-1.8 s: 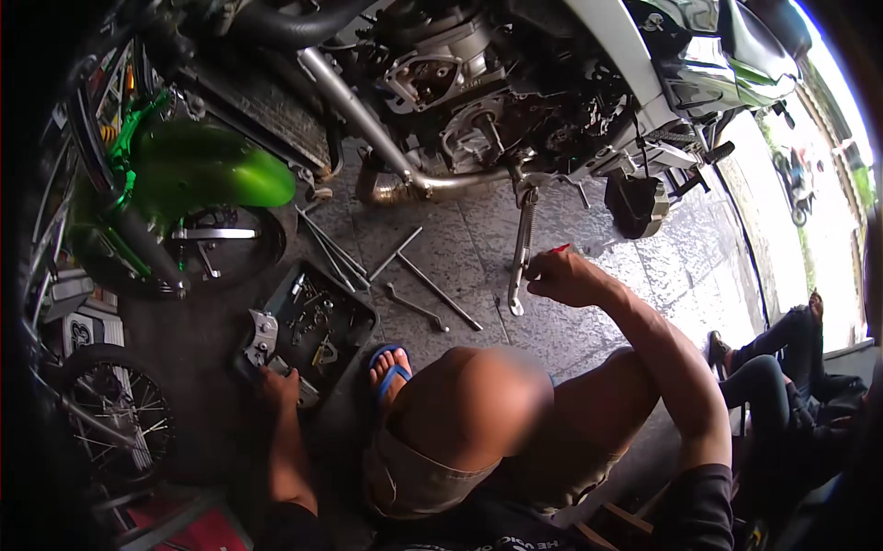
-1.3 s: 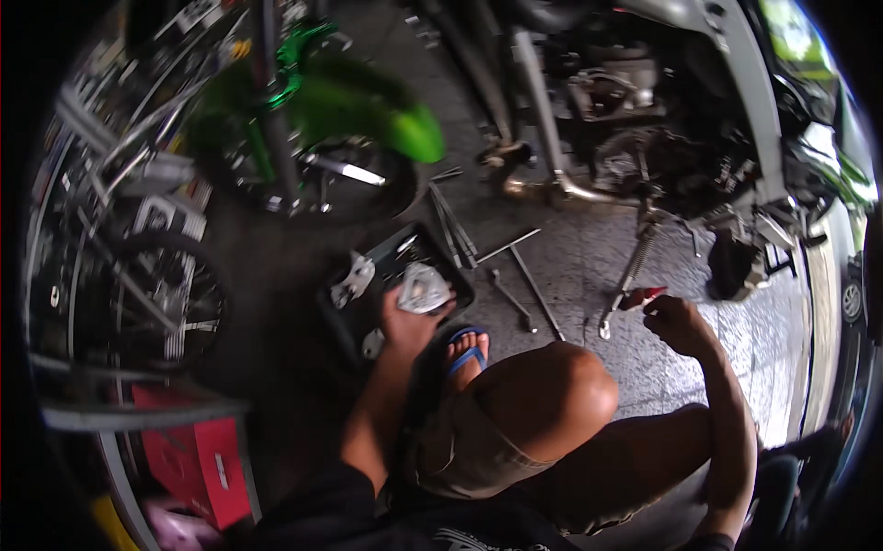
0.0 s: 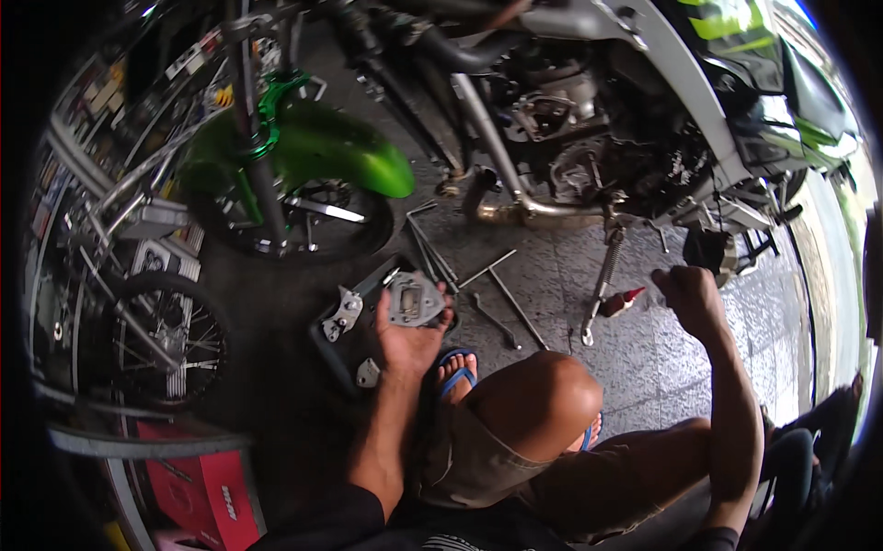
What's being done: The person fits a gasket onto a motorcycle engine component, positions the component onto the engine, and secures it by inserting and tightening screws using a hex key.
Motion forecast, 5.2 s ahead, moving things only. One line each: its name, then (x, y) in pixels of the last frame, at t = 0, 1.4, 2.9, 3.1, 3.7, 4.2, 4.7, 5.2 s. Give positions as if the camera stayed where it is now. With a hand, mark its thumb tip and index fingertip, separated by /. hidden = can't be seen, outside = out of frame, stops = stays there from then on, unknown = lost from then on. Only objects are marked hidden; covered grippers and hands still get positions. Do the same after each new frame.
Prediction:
silver metal engine cover with spout: (413, 300) (615, 290) (455, 308) (463, 313) (463, 305) (517, 271) (528, 291) (748, 279)
left hand: (383, 291)/(421, 273) (574, 228)/(601, 239) (437, 280)/(436, 298) (458, 285)/(448, 294) (454, 293)/(466, 295) (512, 259)/(514, 249) (544, 258)/(528, 272) (759, 274)/(751, 290)
right hand: (660, 275)/(672, 292) (628, 321)/(645, 278) (666, 489)/(653, 449) (626, 457)/(629, 445) (663, 406)/(668, 410) (656, 359)/(657, 361) (608, 392)/(606, 386) (668, 323)/(662, 336)

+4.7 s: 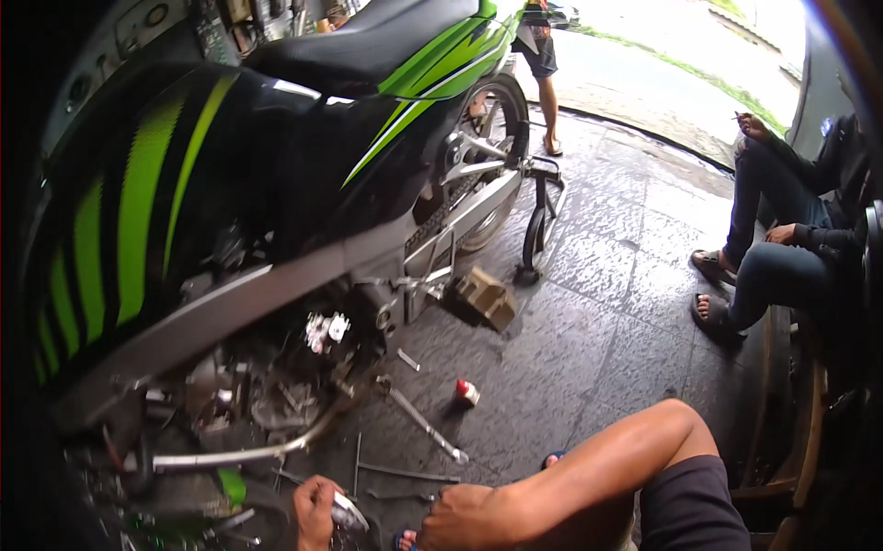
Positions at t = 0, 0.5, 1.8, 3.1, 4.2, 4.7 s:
silver metal engine cover with spout: (348, 514) (454, 393) (128, 116) (131, 86) (96, 128) (91, 162)
left hand: (330, 487)/(339, 497) (477, 351)/(487, 374) (129, 113)/(130, 134) (127, 89)/(132, 119) (76, 147)/(96, 147) (68, 150)/(78, 168)
right hand: (460, 549)/(459, 541) (491, 406)/(505, 411) (205, 160)/(206, 162) (209, 135)/(215, 140) (211, 115)/(222, 106) (216, 124)/(224, 115)

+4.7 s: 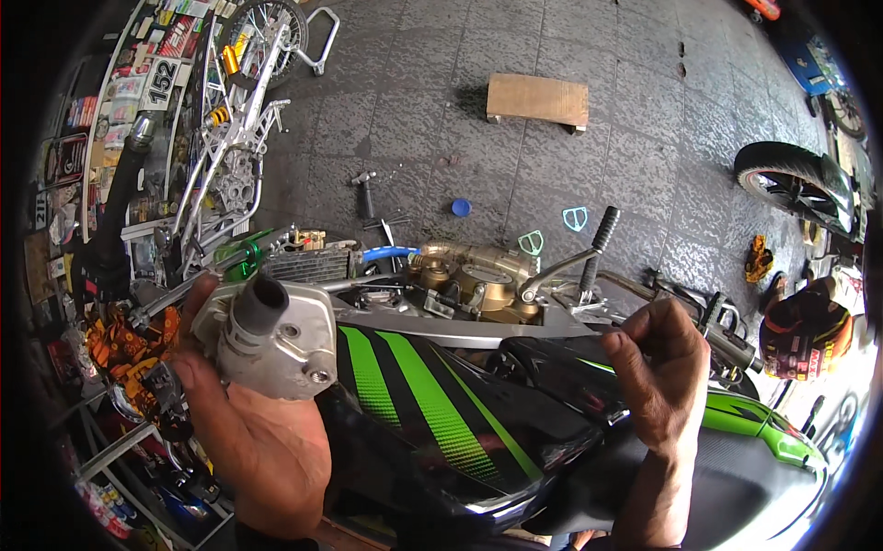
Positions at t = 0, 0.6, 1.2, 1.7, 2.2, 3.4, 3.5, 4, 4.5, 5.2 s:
silver metal engine cover with spout: (269, 337) (239, 357) (235, 387) (249, 382) (265, 365) (367, 466) outside (471, 478) (436, 383) (374, 306)
left hand: (170, 366)/(199, 282) (159, 383)/(193, 303) (159, 403)/(174, 338) (226, 404)/(183, 357) (301, 333)/(254, 297) (264, 480)/(264, 388) outside (477, 485)/(474, 465) (445, 386)/(443, 378) (377, 292)/(378, 296)
right hand: (609, 339)/(633, 341) (640, 320)/(661, 323) (581, 371)/(597, 364) (580, 372)/(590, 367) (554, 388)/(566, 382) (728, 452)/(727, 436) outside (533, 429)/(532, 427) (565, 357)/(569, 354) (534, 371)/(535, 372)

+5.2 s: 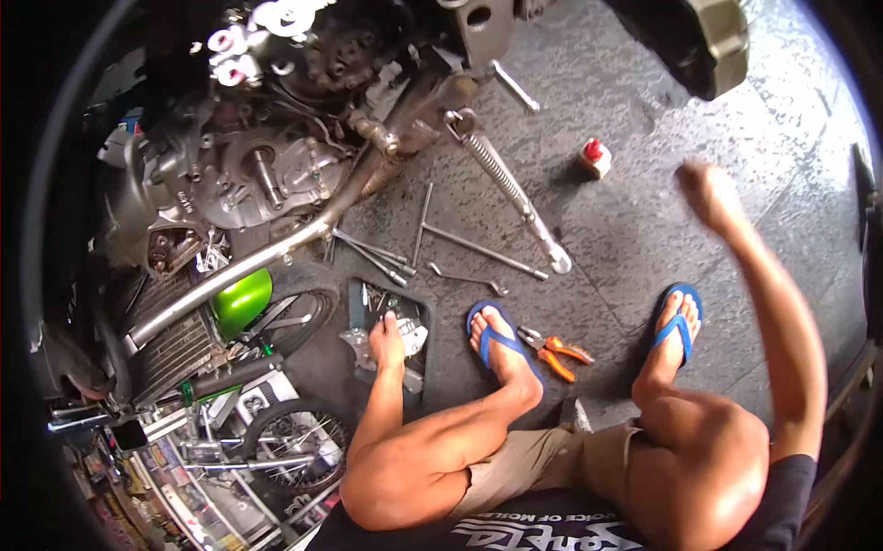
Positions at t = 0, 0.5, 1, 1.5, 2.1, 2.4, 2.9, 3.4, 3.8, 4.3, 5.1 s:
light blue gasket: outside outside outside outside outside outside outside outside (569, 87) (542, 150) (455, 338)
long T-handle socket wrench: (480, 249) (476, 245) (565, 272) (741, 235) (544, 10) (536, 4) (662, 88) (689, 129) (609, 152) stops
left hand: (391, 312)/(403, 319) (406, 319)/(405, 325) (419, 213)/(412, 205) (424, 239)/(420, 230) (445, 359)/(443, 353) (448, 362)/(445, 356) (438, 373)/(436, 368) (454, 379)/(453, 373) (452, 365)/(450, 358) (458, 328)/(456, 323) (467, 336)/(477, 332)
right hand: (683, 179)/(687, 182) (526, 265)/(531, 265) (619, 309)/(626, 303) (760, 340)/(763, 337) (547, 24)/(559, 31) (544, 13)/(553, 16) (709, 166)/(717, 174) (686, 171)/(694, 166) (594, 81)/(592, 57) (643, 79)/(640, 63) (451, 345)/(463, 334)

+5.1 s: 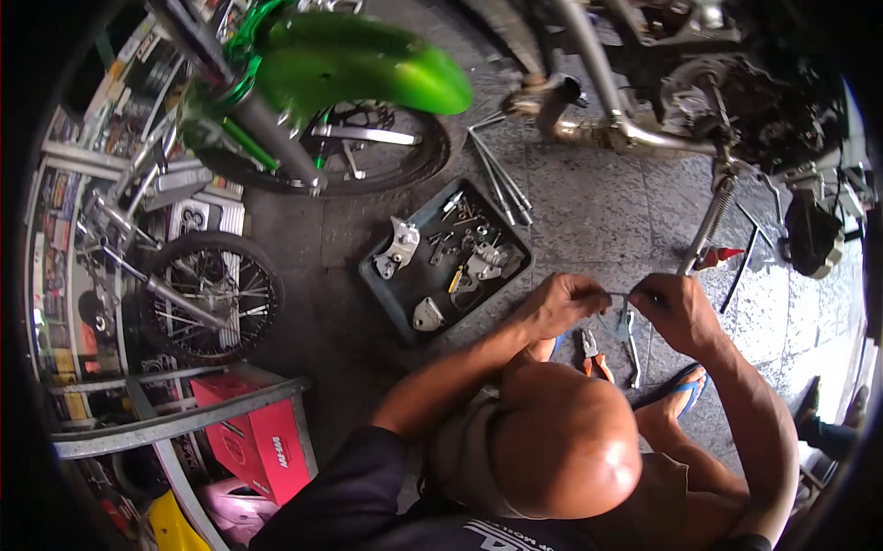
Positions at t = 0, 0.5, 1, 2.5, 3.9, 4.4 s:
silver metal engine cover with spout: (484, 262) (505, 257) (521, 258) (617, 257) (594, 317) (618, 319)
light blue gasket: (618, 298) (651, 294) (625, 270) hidden hidden hidden
left hand: (607, 304)/(606, 306) (516, 269)/(488, 243) (480, 245)/(525, 236) (546, 251)/(587, 250) (576, 298)/(586, 302) (474, 268)/(471, 272)
right hand: (640, 300)/(642, 298) (681, 294)/(683, 291) (655, 287)/(646, 288) (631, 294)/(641, 266) (617, 308)/(610, 311) (634, 317)/(627, 317)

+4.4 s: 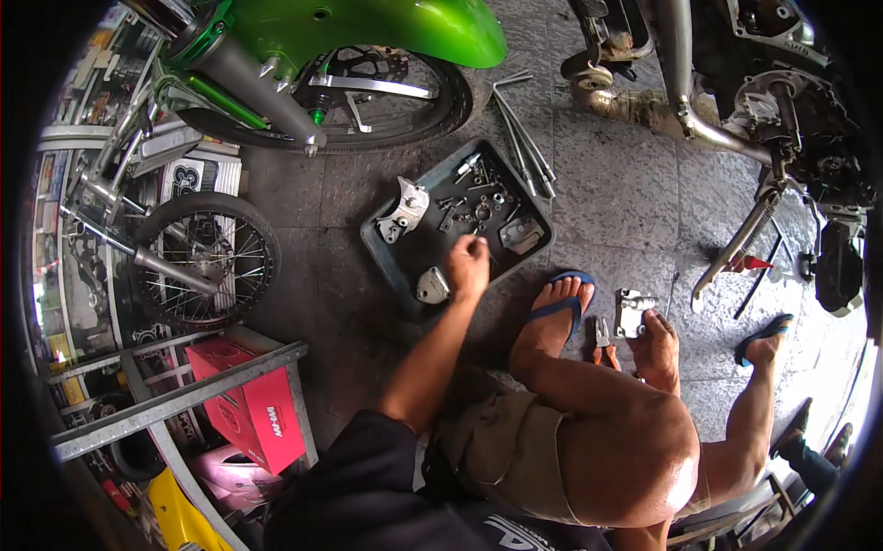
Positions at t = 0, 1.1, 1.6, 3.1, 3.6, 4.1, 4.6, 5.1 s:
silver metal engine cover with spout: (635, 313) (638, 311) (636, 309) (641, 292) (635, 286) (638, 293) (642, 295) (653, 311)
small metal screws: hidden (469, 196) (434, 211) (438, 207) (615, 268) (625, 274) (623, 269) (632, 285)
left hand: (484, 238)/(481, 242) (473, 192)/(470, 188) (438, 208)/(433, 205) (442, 207)/(441, 197) (611, 268)/(614, 251) (620, 283)/(626, 267) (622, 281)/(628, 261) (629, 290)/(639, 271)
right hand: (650, 312)/(643, 310) (654, 312)/(648, 310) (653, 310)/(649, 310) (667, 304)/(664, 293) (661, 304)/(660, 291) (661, 306)/(661, 294) (663, 309)/(664, 299) (668, 335)/(678, 322)

